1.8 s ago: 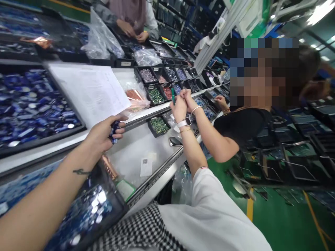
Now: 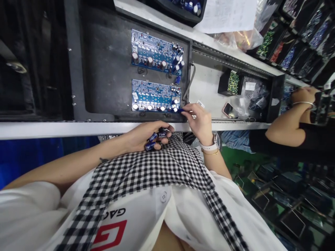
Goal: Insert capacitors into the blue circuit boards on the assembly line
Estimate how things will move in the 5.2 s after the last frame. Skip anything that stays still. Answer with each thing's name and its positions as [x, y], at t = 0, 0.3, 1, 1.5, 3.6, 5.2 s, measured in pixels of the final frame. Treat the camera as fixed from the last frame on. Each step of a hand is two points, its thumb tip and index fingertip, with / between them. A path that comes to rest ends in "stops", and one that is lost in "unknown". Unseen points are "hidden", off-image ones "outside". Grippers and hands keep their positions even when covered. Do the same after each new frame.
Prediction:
blue capacitor: hidden hidden [167, 123] [180, 103] hidden hidden
blue capacitor: [177, 79] [177, 79] [177, 79] [177, 79] hidden [183, 70]
left hand: [171, 126]/[174, 131] [171, 124]/[174, 129] [170, 111]/[173, 128] [175, 125]/[178, 133] unknown
right hand: [185, 112]/[181, 111] [183, 111]/[182, 109] [168, 128]/[169, 119] [184, 105]/[179, 101] [180, 77]/[174, 78] [185, 70]/[186, 67]

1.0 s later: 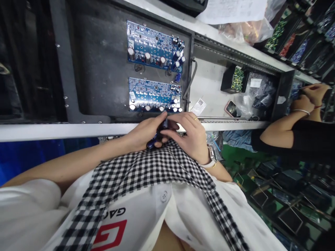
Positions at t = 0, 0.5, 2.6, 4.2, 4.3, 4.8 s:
blue capacitor: [165, 125] [180, 102] hidden hidden hidden hidden
blue capacitor: [178, 77] [178, 77] hidden [184, 67] stops
bunch of copper strips: hidden hidden hidden hidden [147, 111] [143, 72]
left hand: [170, 112]/[172, 130] [175, 127]/[177, 135] unknown
right hand: [166, 131]/[167, 121] [184, 105]/[179, 101] [180, 75]/[174, 75] [186, 66]/[187, 63] [186, 67]/[187, 63] [189, 67]/[186, 66]

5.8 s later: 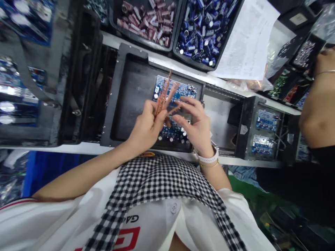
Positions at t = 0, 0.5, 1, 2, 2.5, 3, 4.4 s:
black tray with two blue circuit boards: [154, 103] [154, 103] [154, 103] [154, 103] [154, 103] [161, 105] [150, 80]
bunch of copper strips: [163, 100] [138, 90] [143, 100] [131, 99] [139, 109] hidden hidden
copper strip: [174, 110] hidden hidden [175, 92] [175, 92] [175, 92] outside
left hand: [166, 112]/[160, 112] [143, 98]/[144, 98] [150, 106]/[148, 107] [140, 111]/[141, 107] [145, 122]/[146, 119] unknown
right hand: [180, 113]/[178, 107] [169, 84]/[163, 86] [167, 97]/[158, 98] [178, 126]/[168, 124] [177, 128]/[168, 126] [176, 137]/[168, 135] [254, 133]/[267, 59]

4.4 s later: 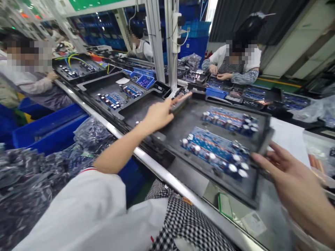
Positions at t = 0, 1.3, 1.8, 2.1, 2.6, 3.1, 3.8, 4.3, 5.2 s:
black tray with two blue circuit boards: [209, 139] [156, 117] stops
bunch of copper strips: [181, 99] [180, 105] [224, 165] [211, 153] [206, 147] [214, 156] [205, 151] [204, 154] [201, 154]
copper strip: hidden hidden [236, 176] [235, 159] [218, 151] hidden hidden hidden [222, 153]
copper strip: hidden hidden hidden hidden hidden [227, 152] [217, 154] [218, 155] [220, 157]
left hand: [170, 115]/[170, 107] [172, 110]/[171, 118] [231, 174]/[223, 175] [217, 157]/[215, 160] [211, 152]/[205, 154] [221, 158]/[221, 160] [208, 154]/[204, 154] [205, 157]/[201, 160] [201, 158]/[199, 161]

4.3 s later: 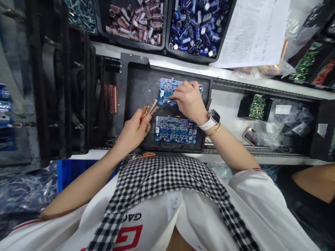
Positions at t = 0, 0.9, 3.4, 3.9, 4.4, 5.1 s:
bunch of copper strips: [149, 111] [144, 116] hidden hidden hidden hidden
left hand: [151, 116]/[148, 121] [146, 122]/[145, 126] unknown
right hand: [175, 95]/[169, 100] [184, 115]/[180, 115] [179, 141]/[168, 136] [176, 142]/[168, 135] [185, 133]/[175, 127] [203, 78]/[201, 71]

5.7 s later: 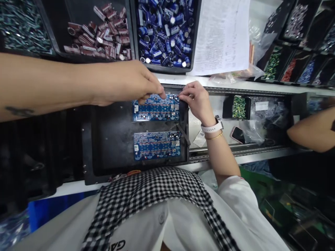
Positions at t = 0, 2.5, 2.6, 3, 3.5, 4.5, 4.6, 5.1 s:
left hand: [167, 89]/[162, 98] [101, 25]/[85, 7] [104, 29]/[91, 15] [109, 33]/[100, 27] [117, 39]/[110, 15] [182, 133]/[180, 131] stops
right hand: [181, 96]/[180, 97] [183, 139]/[178, 137] [183, 140]/[178, 137] [183, 139]/[177, 136] [186, 142]/[177, 135] [188, 139]/[186, 135] stops

